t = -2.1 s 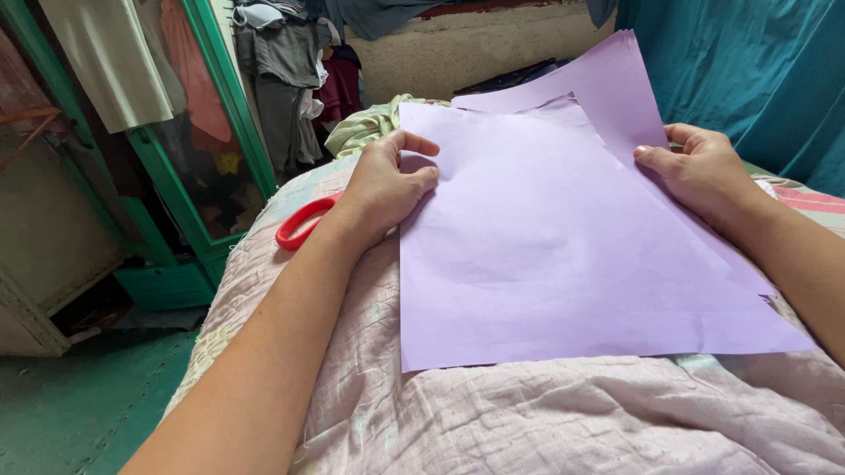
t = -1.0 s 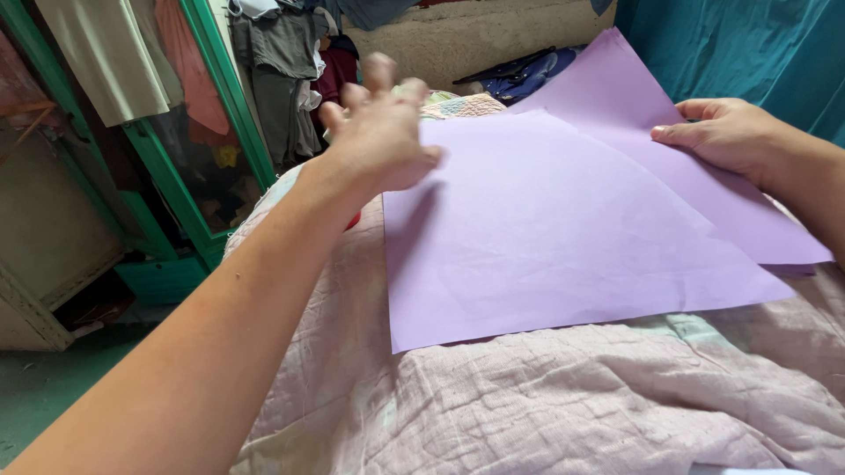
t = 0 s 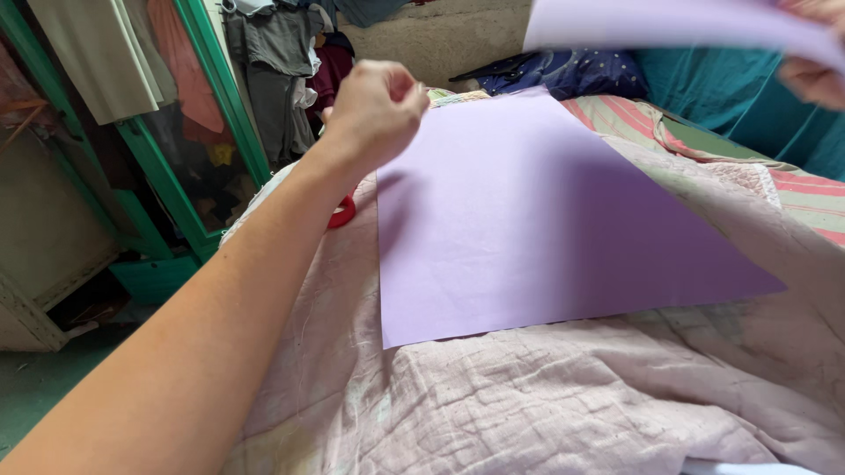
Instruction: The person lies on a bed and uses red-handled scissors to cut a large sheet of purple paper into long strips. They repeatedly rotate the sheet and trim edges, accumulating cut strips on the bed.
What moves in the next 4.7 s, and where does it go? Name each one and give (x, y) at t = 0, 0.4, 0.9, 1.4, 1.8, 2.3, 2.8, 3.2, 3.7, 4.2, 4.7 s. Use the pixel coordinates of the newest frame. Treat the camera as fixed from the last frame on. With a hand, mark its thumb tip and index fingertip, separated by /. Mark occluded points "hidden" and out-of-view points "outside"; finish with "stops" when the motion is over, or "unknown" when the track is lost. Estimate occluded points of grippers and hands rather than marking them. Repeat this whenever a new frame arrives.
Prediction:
single purple paper sheet: (535, 224) (535, 224) (535, 224) (535, 224) (535, 224) (535, 224) (535, 224) (535, 224) (545, 230) (564, 203) (665, 129)
stack of purple paper sheets: (673, 26) (584, 166) (553, 185) (559, 190) (574, 191) (574, 157) (592, 188) (616, 127) (703, 39) (716, 32) (843, 20)
left hand: (428, 87)/(422, 112) (445, 124)/(436, 117) (432, 135)/(427, 129) (436, 137)/(429, 137) (444, 150)/(442, 149) (432, 131)/(432, 126) (442, 111)/(453, 111) (398, 144)/(397, 120) (432, 180)/(397, 125) (457, 56)/(479, 41) outside
right hand: (696, 68)/(680, 83) (650, 102)/(641, 109) (634, 131)/(632, 121) (628, 138)/(625, 135) (642, 119)/(635, 113) (665, 107)/(666, 91) (636, 126)/(630, 116) (690, 100)/(678, 84) (780, 51)/(770, 60) (813, 58)/(802, 72) outside

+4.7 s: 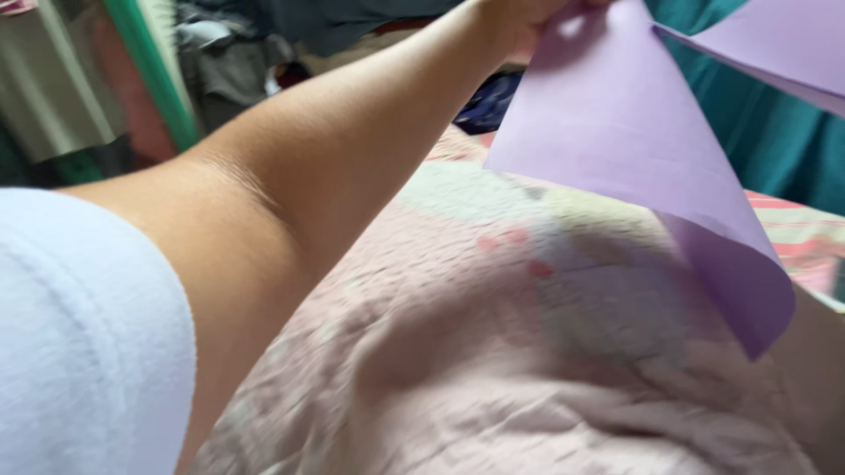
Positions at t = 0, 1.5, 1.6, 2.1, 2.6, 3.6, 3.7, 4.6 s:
single purple paper sheet: (627, 145) (421, 203) (409, 180) (407, 63) (424, 49) (408, 224) (396, 211) (434, 221)
stack of purple paper sheets: (779, 46) (797, 210) stops
red-handled scissors: (324, 234) (324, 234) (324, 234) (324, 234) (466, 231) (685, 212) (692, 206) (704, 102)
left hand: (594, 17)/(610, 8) (374, 93)/(376, 77) (361, 81)/(365, 64) (313, 83)/(314, 72) (339, 91)/(341, 86) (352, 147)/(358, 121) (351, 125)/(360, 86) (418, 124)/(435, 103)
right hand: (806, 115)/(790, 128) (488, 155)/(489, 122) (492, 135)/(488, 107) (371, 215)/(314, 167) (526, 218)/(456, 236) (708, 259)/(727, 228) (711, 273)/(712, 208) (657, 117)/(657, 145)

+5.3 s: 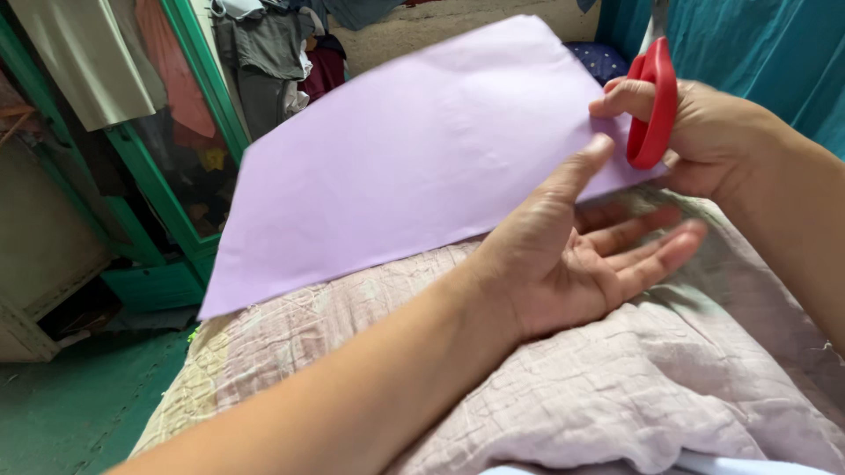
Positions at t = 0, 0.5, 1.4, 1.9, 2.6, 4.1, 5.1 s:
single purple paper sheet: (416, 165) (384, 213) (380, 168) (390, 190) (387, 206) (397, 226) (411, 220)
red-handled scissors: (654, 86) (695, 115) (616, 227) (686, 234) (700, 269) (711, 293) (706, 266)
left hand: (606, 145)/(641, 196) (545, 185)/(572, 187) (513, 154)/(526, 175) (550, 180)/(563, 196) (582, 190)/(582, 199) (611, 217)/(616, 240) (629, 225)/(635, 248)
right hand: (598, 100)/(599, 99) (742, 94)/(671, 179) (615, 230)/(615, 287) (716, 213)/(660, 291) (741, 259)/(689, 322) (730, 282)/(710, 359) (707, 266)/(701, 343)

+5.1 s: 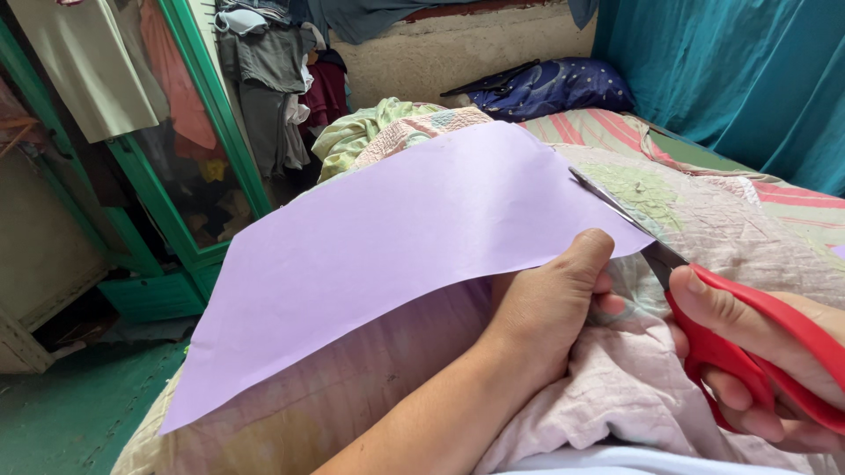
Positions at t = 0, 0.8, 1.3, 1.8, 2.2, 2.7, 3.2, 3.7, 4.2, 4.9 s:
single purple paper sheet: (403, 235) (409, 233) (415, 234) (432, 233) (434, 232) (435, 232) (406, 231) (471, 250) (483, 233) (491, 275)
red-handled scissors: (687, 280) (680, 267) (671, 251) (691, 232) (692, 223) (674, 204) (653, 195) (625, 192) (641, 167) (644, 179)
left hand: (613, 240)/(619, 262) (627, 246)/(629, 270) (632, 256)/(627, 281) (656, 262)/(662, 296) (651, 270)/(660, 293) (653, 267)/(657, 285) (606, 176)/(646, 223) (530, 89)/(517, 121) (533, 104)/(521, 120) (543, 130)/(531, 145)
right hand: (689, 279)/(687, 354) (683, 256)/(680, 319) (660, 235)/(659, 306) (665, 206)/(640, 275) (652, 188)/(624, 252) (650, 173)/(626, 247) (640, 179)/(613, 202) (623, 173)/(628, 238) (624, 137)/(584, 171) (624, 149)/(578, 204)

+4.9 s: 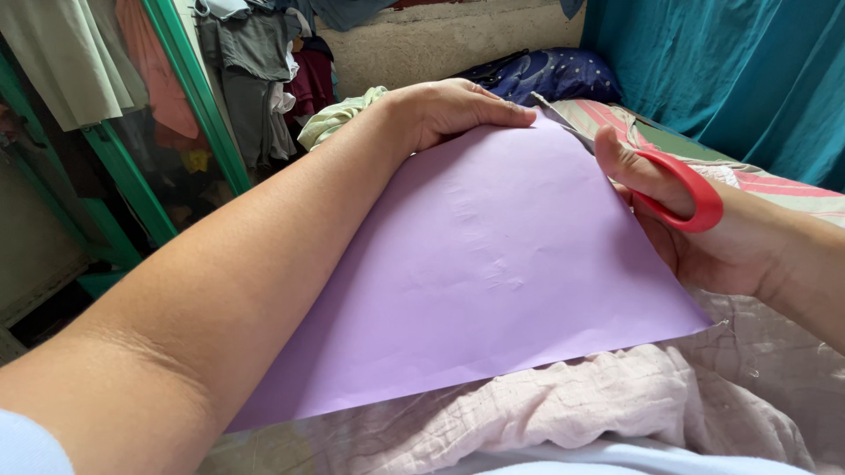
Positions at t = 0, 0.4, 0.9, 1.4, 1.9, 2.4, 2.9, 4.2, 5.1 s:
single purple paper sheet: (482, 264) (469, 257) (425, 254) (413, 252) (409, 251) (424, 224) (416, 209) (378, 199) (389, 226)
red-handled scissors: (634, 165) (621, 169) (697, 151) (643, 173) (666, 127) (629, 114) (621, 122) (661, 101) (728, 136)
thin purple paper strip: hidden (571, 98) (571, 98) (545, 161) (615, 164) (687, 197) stops
left hand: (534, 117)/(522, 133) (517, 108)/(507, 124) (465, 121)/(454, 120) (459, 126)/(447, 128) (445, 116)/(438, 126) (470, 47)/(467, 67) (452, 9)/(455, 27) (629, 232)/(564, 141) (579, 217)/(562, 151)
right hand: (614, 134)/(569, 192) (602, 154)/(599, 201) (697, 140)/(655, 195) (622, 199)/(616, 138) (652, 164)/(672, 139) (598, 159)/(603, 136) (585, 163)/(601, 126) (618, 134)/(627, 134) (754, 114)/(697, 183)

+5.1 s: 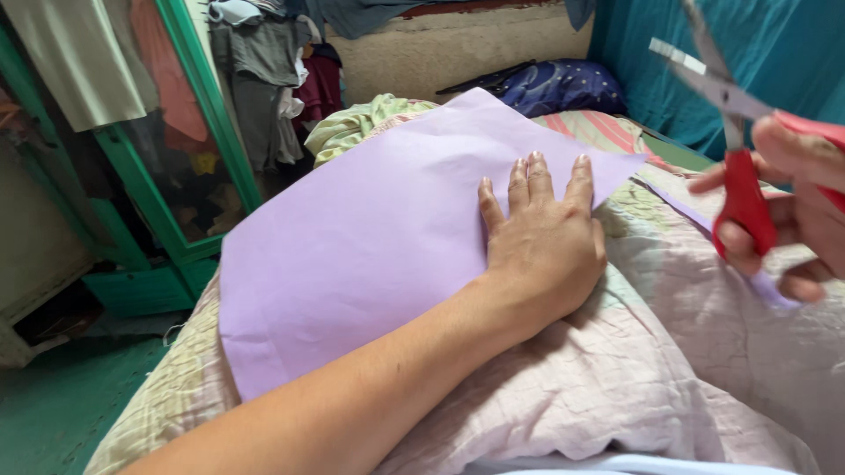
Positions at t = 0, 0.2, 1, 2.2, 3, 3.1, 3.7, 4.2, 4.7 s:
red-handled scissors: (739, 148) (738, 215) (725, 241) (714, 246) (705, 254) (701, 246) (697, 245) (695, 233) (684, 237)
left hand: (587, 226)/(571, 159) (568, 221)/(562, 159) (565, 208)/(576, 163) (555, 213)/(556, 169) (561, 221)/(564, 180) (566, 221)/(568, 182) (572, 225)/(573, 189) (583, 232)/(584, 198) (578, 232)/(578, 207)
right hand: (766, 127)/(707, 194) (766, 201)/(738, 262) (758, 226)/(724, 295) (716, 238)/(728, 302) (702, 244)/(711, 298) (700, 233)/(706, 293) (694, 230)/(704, 291) (685, 210)/(686, 277) (676, 225)/(695, 280)

